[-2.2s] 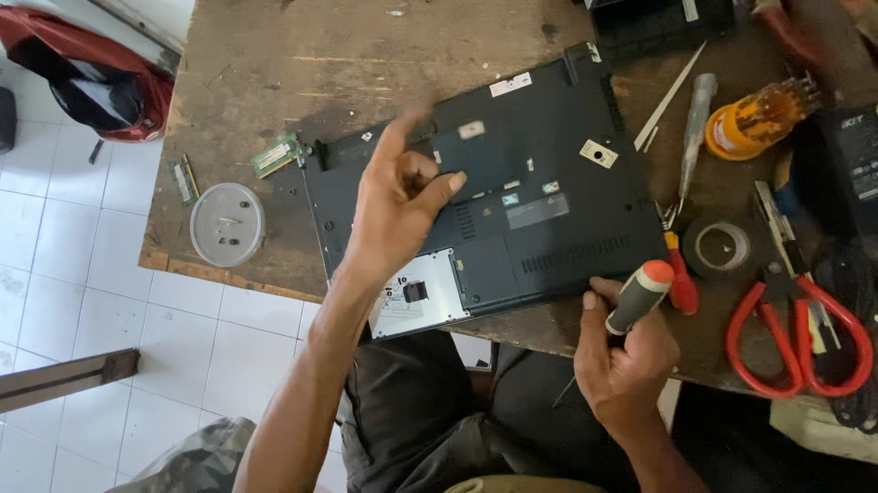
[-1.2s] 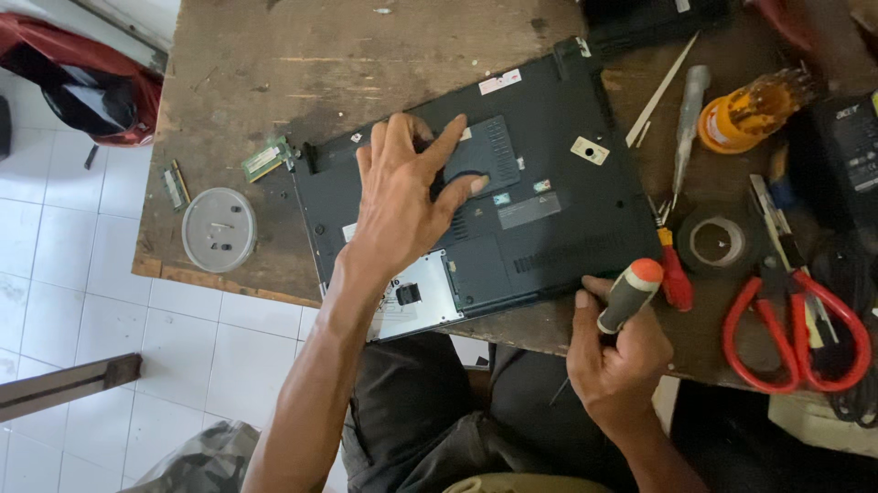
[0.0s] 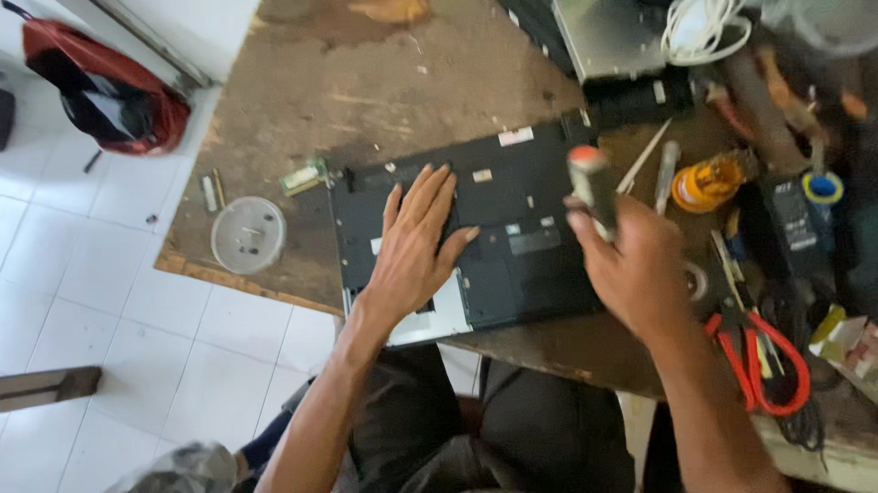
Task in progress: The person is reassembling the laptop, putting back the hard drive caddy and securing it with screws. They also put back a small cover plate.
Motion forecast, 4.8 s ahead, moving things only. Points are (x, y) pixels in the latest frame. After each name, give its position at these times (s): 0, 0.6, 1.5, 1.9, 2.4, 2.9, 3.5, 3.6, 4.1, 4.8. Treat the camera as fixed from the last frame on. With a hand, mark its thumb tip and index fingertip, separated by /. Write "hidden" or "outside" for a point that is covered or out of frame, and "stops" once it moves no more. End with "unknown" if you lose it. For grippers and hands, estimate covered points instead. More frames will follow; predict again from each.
long screwdriver with grey handle and orange cap: (598, 205) (543, 176) (538, 165) (529, 168) (528, 177) (531, 176) (520, 172) (521, 172) (518, 180) (525, 195)
left hand: (477, 238)/(459, 188) (464, 231)/(456, 201) (474, 238)/(456, 186) (476, 238)/(462, 186) (468, 231)/(466, 179) (467, 239)/(473, 188) (482, 221)/(466, 186) (482, 222)/(468, 187) (488, 221)/(469, 188) (470, 207)/(468, 193)
right hand: (569, 224)/(581, 232) (525, 196)/(542, 192) (523, 194)/(539, 187) (521, 190)/(534, 190) (512, 208)/(524, 164) (515, 211)/(519, 172) (510, 212)/(519, 163) (511, 213)/(525, 173) (514, 218)/(518, 175) (517, 223)/(524, 190)

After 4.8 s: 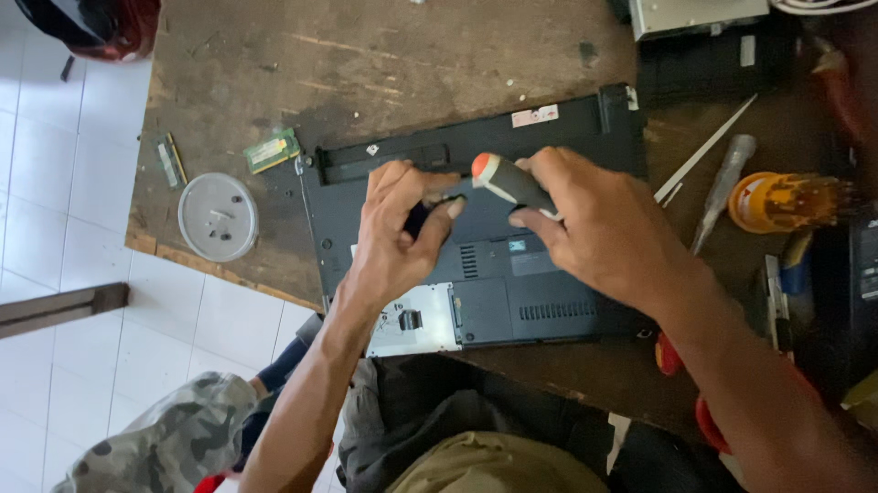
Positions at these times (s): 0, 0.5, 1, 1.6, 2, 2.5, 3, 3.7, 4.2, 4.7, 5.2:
black laptop: (473, 230) (473, 230) (473, 230) (474, 235) (472, 246) (447, 207) (435, 240) (434, 230) stops
small black cover plate: (483, 208) (480, 208) (485, 199) (492, 217) (492, 217) (492, 217) (492, 217) (492, 217) (454, 276) stops
long screwdriver with grey handle and orange cap: (532, 196) (535, 195) (528, 221) (556, 131) (503, 104) (607, 93) (583, 234) (519, 275) (526, 266) (523, 248) (499, 258)
left hand: (460, 213)/(459, 195) (479, 221)/(459, 183) (478, 216)/(460, 183) (357, 385)/(337, 369) (374, 359)/(378, 385) (293, 185)/(302, 227) (341, 151)/(339, 146) (429, 293)/(410, 236) (432, 287)/(441, 248) (436, 295)/(457, 253) (451, 303)/(459, 254)
right hand: (518, 231)/(531, 189) (522, 229)/(525, 170) (539, 245)/(528, 173) (542, 154)/(547, 107) (493, 134)/(504, 103) (555, 122)/(589, 168) (548, 245)/(573, 292) (488, 284)/(501, 238) (492, 274)/(503, 251) (488, 270)/(507, 265) (478, 268)/(487, 249)

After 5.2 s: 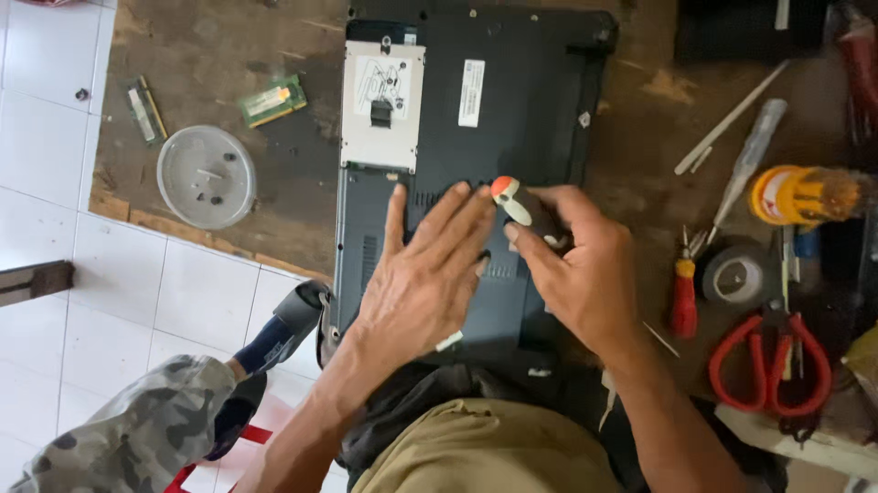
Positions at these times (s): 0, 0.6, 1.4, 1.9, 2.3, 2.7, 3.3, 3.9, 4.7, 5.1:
small black cover plate: (497, 241) (487, 241) (489, 236) (486, 239) (482, 241) (484, 238) (479, 237) (480, 240) (488, 239) (496, 250)
long screwdriver with grey handle and orange cap: (538, 222) (553, 222) (556, 190) (524, 202) (521, 218) (529, 258) (506, 267) (513, 231) (579, 221) (562, 245)
left hand: (483, 270)/(494, 218) (497, 282)/(481, 224) (488, 331)/(466, 277) (501, 346)/(476, 289) (437, 289)/(360, 227) (453, 252)/(352, 176) (459, 255)/(365, 159) (462, 274)/(459, 195) (488, 235)/(474, 195) (472, 231)/(460, 200)
right hand: (515, 232)/(524, 212) (525, 232)/(544, 223) (514, 214)/(552, 197) (504, 214)/(544, 214) (495, 238)/(514, 207) (508, 291)/(494, 220) (490, 297)/(471, 231) (508, 242)/(490, 200) (563, 239)/(562, 206) (534, 273)/(540, 248)

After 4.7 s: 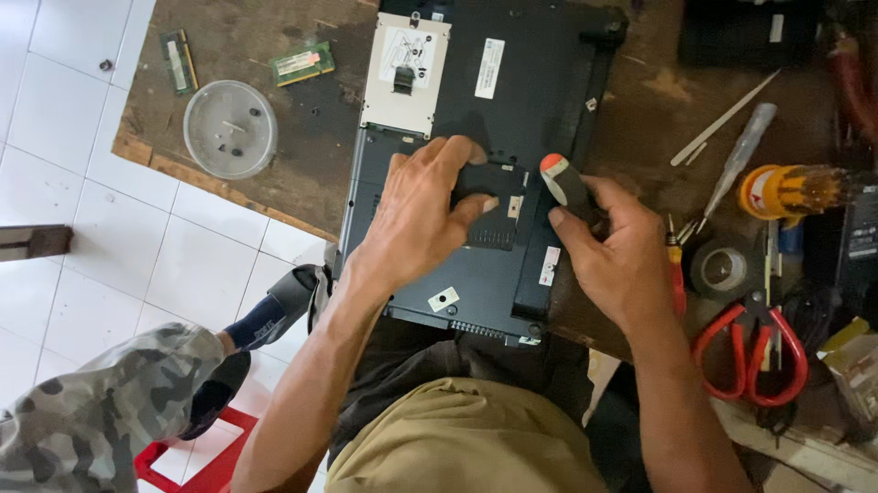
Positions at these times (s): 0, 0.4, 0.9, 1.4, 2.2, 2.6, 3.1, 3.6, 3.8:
small black cover plate: (491, 205) (499, 211) (530, 183) (489, 259) (493, 248) (488, 214) (494, 203) (488, 200) (487, 205)
long screwdriver with grey handle and orange cap: (578, 199) (560, 214) (587, 167) (530, 224) (547, 197) (591, 176) (578, 186) (569, 188) (546, 192)
left hand: (491, 205)/(482, 165) (477, 195)/(469, 166) (441, 172)/(439, 146) (474, 239)/(476, 194) (474, 238)/(471, 219) (473, 215)/(456, 186) (479, 205)/(464, 183) (479, 223)/(461, 187) (481, 219)/(458, 181)
right hand: (561, 214)/(563, 184) (532, 237)/(539, 217) (559, 204)/(571, 176) (513, 249)/(505, 219) (523, 219)/(525, 208) (562, 190)/(571, 176) (554, 195)/(566, 182) (531, 202)/(564, 185) (499, 222)/(559, 189)

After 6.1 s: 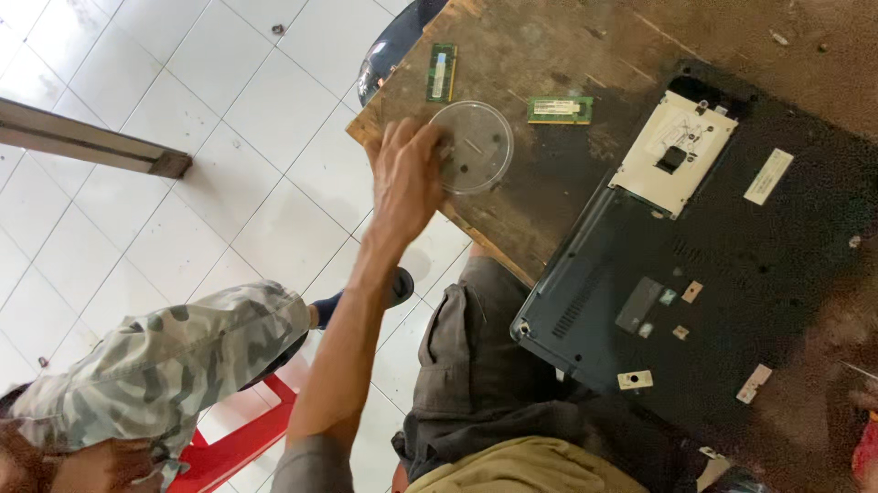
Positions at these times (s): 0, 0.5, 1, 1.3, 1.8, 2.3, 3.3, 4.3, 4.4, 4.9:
tiny screw: hidden hidden (473, 161) (618, 259) (693, 318) (696, 320) (702, 328) (702, 337) (699, 336) (728, 313)
left hand: (443, 168)/(451, 152) (448, 152)/(447, 157) (468, 172)/(461, 177) (606, 270)/(613, 257) (676, 324)/(694, 318) (678, 328)/(692, 321) (671, 330)/(709, 318) (675, 334)/(705, 312) (672, 333)/(702, 307) (665, 321)/(688, 272)

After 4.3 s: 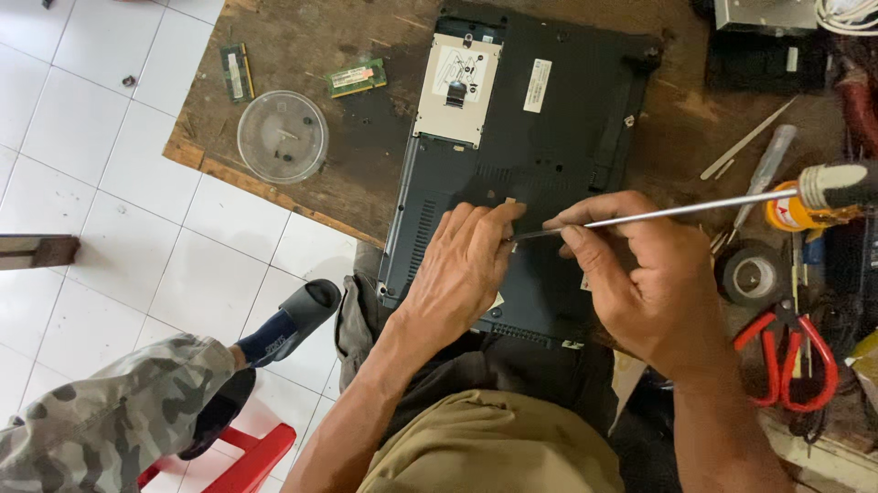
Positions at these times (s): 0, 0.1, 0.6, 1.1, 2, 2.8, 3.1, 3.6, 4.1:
long screwdriver with grey handle and orange cap: (803, 192) (794, 203) (763, 201) (714, 181) (614, 121) (626, 137) (640, 139) (623, 139) (575, 155)
tiny screw: (513, 238) (512, 239) (517, 209) (513, 205) hidden hidden hidden hidden hidden
left hand: (505, 246)/(518, 217) (505, 246)/(517, 214) (501, 238)/(497, 186) (498, 239)/(486, 178) (494, 216)/(515, 206) (525, 208)/(532, 201) (502, 216)/(536, 196) (532, 208)/(531, 207) (489, 222)/(512, 219)
right hand: (570, 236)/(562, 229) (568, 242)/(558, 232) (563, 215)/(555, 208) (547, 206)/(543, 202) (511, 179)/(565, 215) (515, 180)/(553, 198) (536, 182)/(537, 185) (517, 182)/(554, 192) (509, 195)/(515, 195)

